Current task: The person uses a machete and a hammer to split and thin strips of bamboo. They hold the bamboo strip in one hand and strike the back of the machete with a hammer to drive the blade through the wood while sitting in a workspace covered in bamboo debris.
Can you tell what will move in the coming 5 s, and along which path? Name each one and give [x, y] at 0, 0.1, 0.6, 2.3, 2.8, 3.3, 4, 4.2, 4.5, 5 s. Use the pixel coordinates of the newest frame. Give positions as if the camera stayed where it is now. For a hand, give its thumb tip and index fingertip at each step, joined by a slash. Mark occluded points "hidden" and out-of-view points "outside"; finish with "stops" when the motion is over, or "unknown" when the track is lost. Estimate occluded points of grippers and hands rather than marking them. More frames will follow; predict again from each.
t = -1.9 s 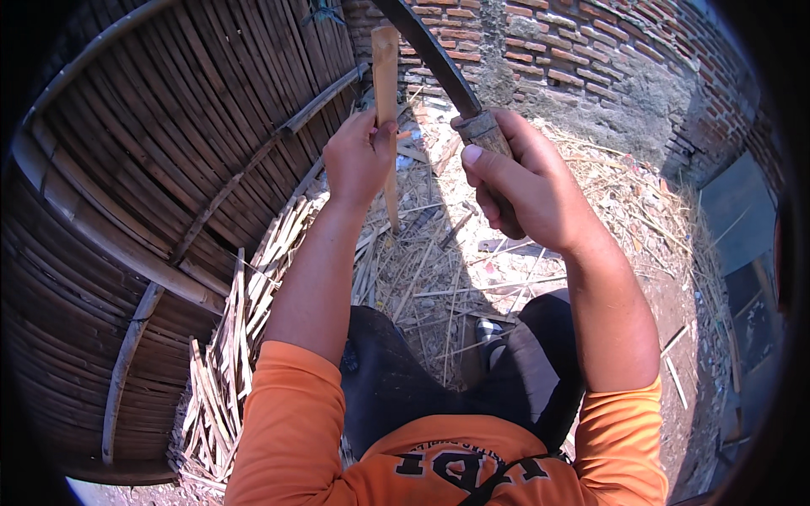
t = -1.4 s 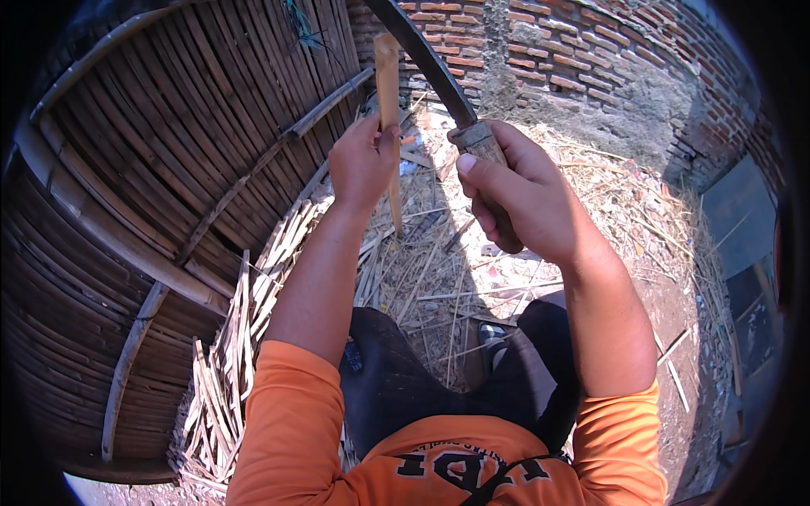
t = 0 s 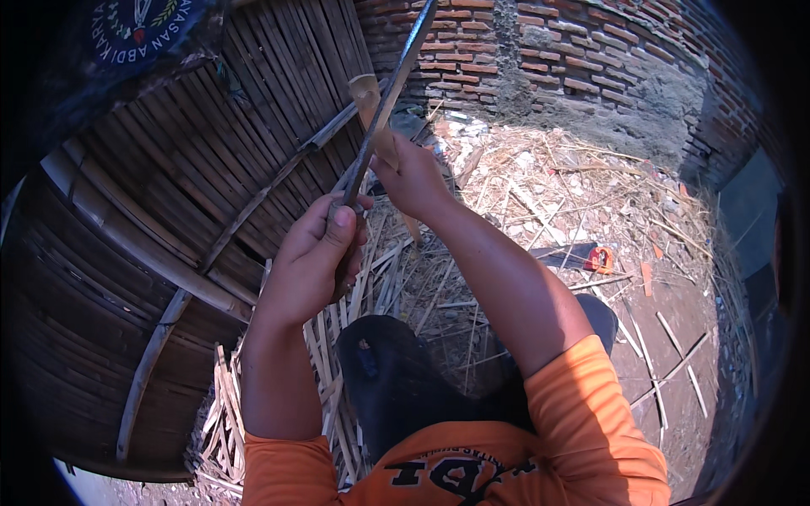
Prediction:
machete with wooden handle: [380, 120] [381, 128] [328, 134] [216, 189] hidden hidden [337, 75] [341, 89] [363, 100] [369, 120]
hammer with dark handle: [479, 237] [479, 237] [479, 237] [479, 237] [484, 224] [484, 236] [526, 42] outside outside outside
long flat bamboo strip: [387, 149] [376, 153] [379, 149] [375, 166] [354, 177] [339, 185] [383, 146] [389, 167] [393, 183] [392, 194]
left hand: [348, 201]/[368, 205] [344, 210]/[364, 211] [299, 203]/[331, 205] [206, 185]/[230, 173] unknown
right hand: [368, 159]/[379, 148] [360, 164]/[371, 157] [365, 160]/[378, 158] [475, 272]/[482, 273] [466, 262]/[471, 253] [480, 257]/[479, 261] [546, 90]/[551, 100] [572, 26]/[573, 37] [541, 35]/[552, 37] [527, 60]/[535, 70]

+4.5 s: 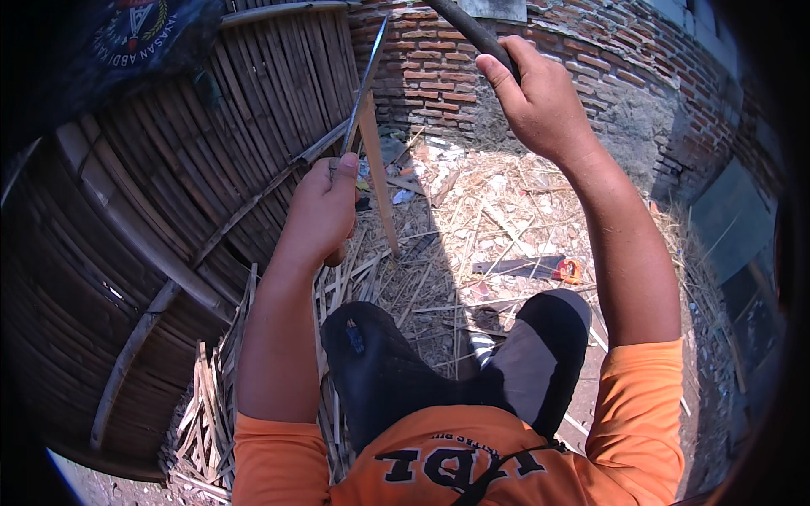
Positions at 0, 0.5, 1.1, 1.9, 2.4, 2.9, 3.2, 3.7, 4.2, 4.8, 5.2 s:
machete with wooden handle: [359, 108] [362, 123] [362, 127] [355, 135] [356, 133] [357, 133] [340, 135] [350, 139] [360, 140] [349, 141] [349, 143]
hammer with dark handle: [466, 25] [456, 28] [472, 30] [439, 56] [460, 38] [472, 48] [452, 58] [445, 61] [452, 55] [438, 83] [428, 75]
left hand: [350, 155]/[356, 177] [360, 171]/[359, 191] [365, 172]/[361, 198] [355, 174]/[357, 194] [358, 175]/[358, 195] [355, 180]/[351, 201] [341, 181]/[339, 205] [350, 186]/[347, 206] [355, 184]/[350, 206] [345, 183]/[342, 203] [349, 189]/[345, 208]
right hand: [482, 61]/[495, 63] [472, 79]/[482, 87] [477, 77]/[488, 81] [463, 105]/[477, 108] [465, 79]/[478, 85] [466, 99]/[478, 106] [470, 105]/[482, 113] [455, 106]/[472, 110] [470, 96]/[477, 105] [468, 115]/[480, 119] [454, 112]/[472, 112]

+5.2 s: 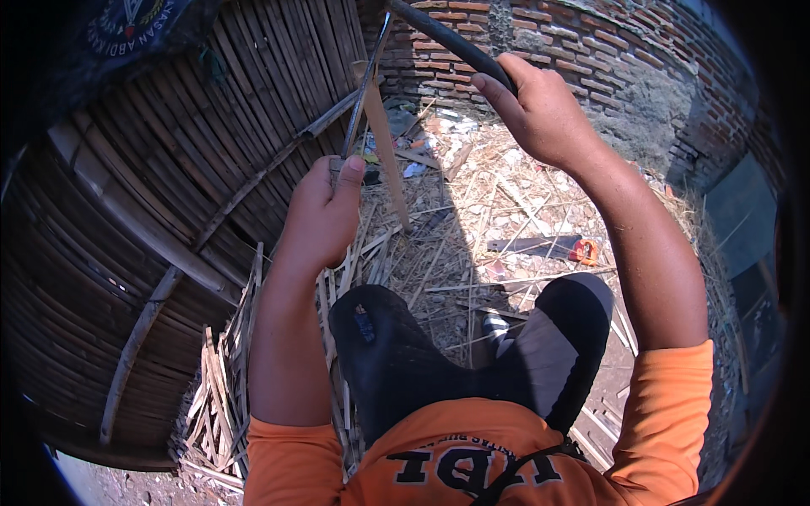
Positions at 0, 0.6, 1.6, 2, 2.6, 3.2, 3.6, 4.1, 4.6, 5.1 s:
machete with wooden handle: [357, 111] [362, 114] [360, 118] [366, 117] [366, 124] [364, 142] [366, 145] [381, 150] [391, 157] [376, 158]
hammer with dark handle: [445, 38] [523, 16] [481, 22] [528, 6] [454, 67] [462, 49] [471, 67] [470, 64] [455, 121] [462, 87]
long flat bamboo strip: [385, 147] [385, 147] [385, 149] [390, 149] [389, 148] [383, 149] [385, 146] [394, 141] [406, 138] [390, 139]
left hand: [357, 163]/[353, 184] [362, 167]/[359, 186] [359, 167]/[355, 187] [360, 168]/[354, 188] [358, 173]/[354, 193] [363, 186]/[361, 202] [361, 188]/[361, 205] [372, 192]/[372, 208] [382, 192]/[377, 208] [372, 192]/[374, 208]
right hand: [481, 76]/[498, 78] [510, 64]/[514, 74] [506, 78]/[518, 87] [527, 62]/[531, 77] [485, 102]/[502, 112] [483, 104]/[494, 117] [495, 117]/[502, 131] [476, 117]/[483, 126] [474, 143]/[482, 153] [482, 130]/[490, 138]

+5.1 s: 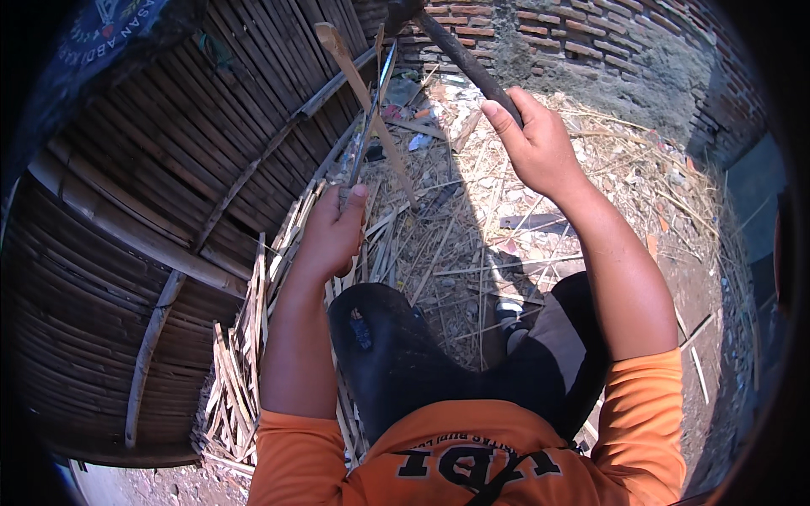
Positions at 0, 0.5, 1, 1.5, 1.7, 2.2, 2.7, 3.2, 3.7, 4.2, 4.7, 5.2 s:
machete with wooden handle: [362, 145] [368, 151] [371, 152] [372, 147] [366, 148] [353, 142] [361, 144] [367, 147] [381, 148] [389, 152] [379, 155] [359, 160]
hammer with dark handle: [457, 53] [471, 47] [450, 96] [439, 104] [448, 75] [433, 118] [432, 82] [435, 91] [442, 112] [445, 93] [439, 116] [426, 109]
long flat bamboo strip: [377, 121] [380, 122] [377, 114] [374, 107] [366, 109] [350, 109] [358, 105] [367, 108] [371, 105] [384, 111] [372, 115] [355, 126]
left hand: [360, 187]/[366, 203] [364, 191]/[366, 207] [364, 191]/[361, 205] [358, 186]/[358, 200] [354, 185]/[356, 200] [344, 180]/[346, 194] [355, 184]/[353, 197] [371, 197]/[358, 202] [380, 201]/[367, 204] [391, 199]/[379, 201] [383, 202]/[373, 206] [371, 204]/[362, 205]
right hand: [486, 107]/[497, 115] [483, 108]/[494, 119] [471, 132]/[479, 140] [456, 130]/[468, 141] [462, 123]/[469, 132] [454, 146]/[464, 149] [446, 120]/[456, 130] [450, 130]/[461, 137] [456, 140]/[466, 144] [457, 131]/[464, 141] [457, 146]/[470, 154] [441, 134]/[454, 148]

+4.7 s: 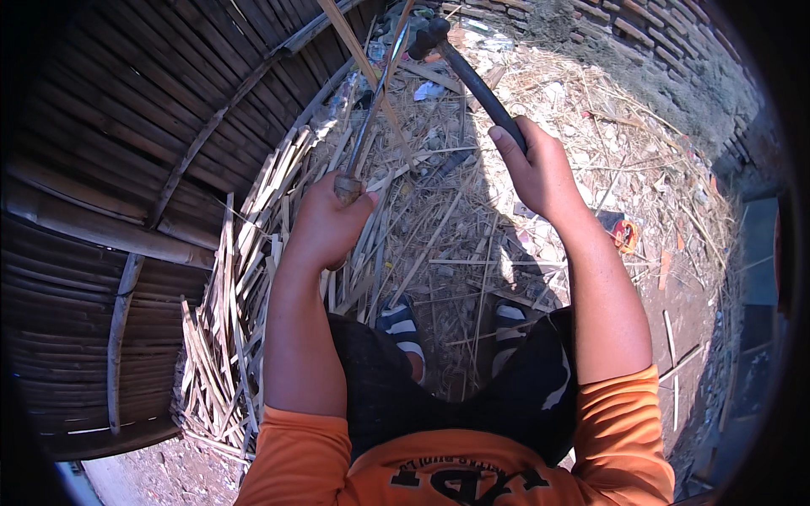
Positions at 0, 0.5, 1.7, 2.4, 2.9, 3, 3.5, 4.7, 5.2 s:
machete with wooden handle: [368, 124] [338, 130] [376, 143] [373, 139] [393, 146] [403, 149] [426, 168] [416, 158] [405, 159]
hammer with dark handle: [471, 80] [458, 67] [441, 87] [498, 158] stops
long flat bamboo strip: [363, 63] [335, 78] [371, 84] [354, 72] [355, 73] [357, 69] [330, 72] [367, 91] [331, 78]
left hand: [369, 196]/[355, 198] [352, 196]/[340, 194] [376, 205]/[365, 202] [388, 198]/[372, 201] [397, 175]/[410, 184] [415, 181]/[419, 189] outside unknown
right hand: [493, 132]/[506, 144] [474, 113]/[488, 134] [458, 127]/[472, 146] [502, 165]/[506, 183] [416, 211]/[417, 191] [417, 210]/[418, 190] [446, 211]/[462, 202] [431, 203]/[444, 215] [425, 211]/[446, 212]

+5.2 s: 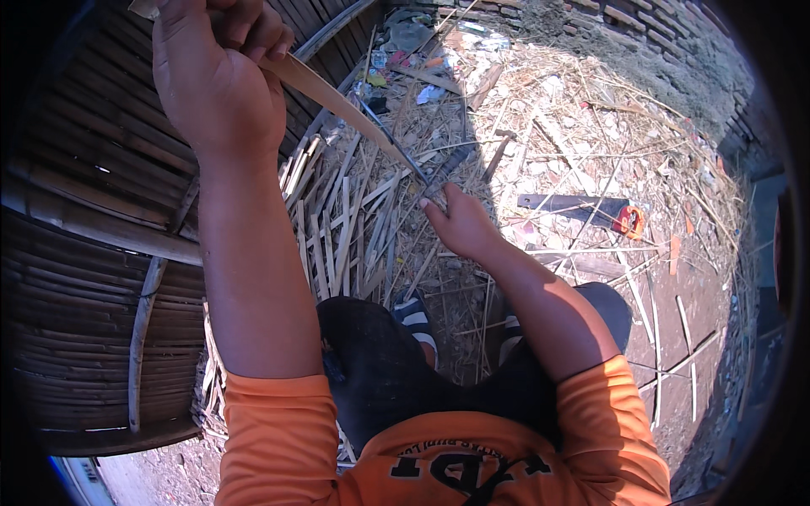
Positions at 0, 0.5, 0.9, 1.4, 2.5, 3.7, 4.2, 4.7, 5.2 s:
machete with wooden handle: [405, 156] [406, 161] [408, 163] [395, 155] [396, 165] [403, 149] [393, 172] [435, 122] [446, 110]
long flat bamboo strip: [316, 89] [307, 91] [320, 98] [311, 105] [296, 112] [292, 121] [290, 139] [249, 198] [257, 201]
left hand: outside/[225, 3] [144, 9]/[214, 15] [159, 12]/[206, 20] [142, 55]/[165, 52] [129, 69]/[143, 81] [100, 86]/[143, 81] [101, 121]/[131, 109] [38, 261]/[45, 216] [46, 285]/[76, 272]
right hand: [426, 201]/[446, 202] [425, 203]/[443, 201] [424, 199]/[443, 205] [412, 197]/[433, 204] [405, 199]/[428, 207] [409, 194]/[425, 197] [407, 215]/[422, 212] [440, 169]/[450, 169] [455, 157]/[459, 159]

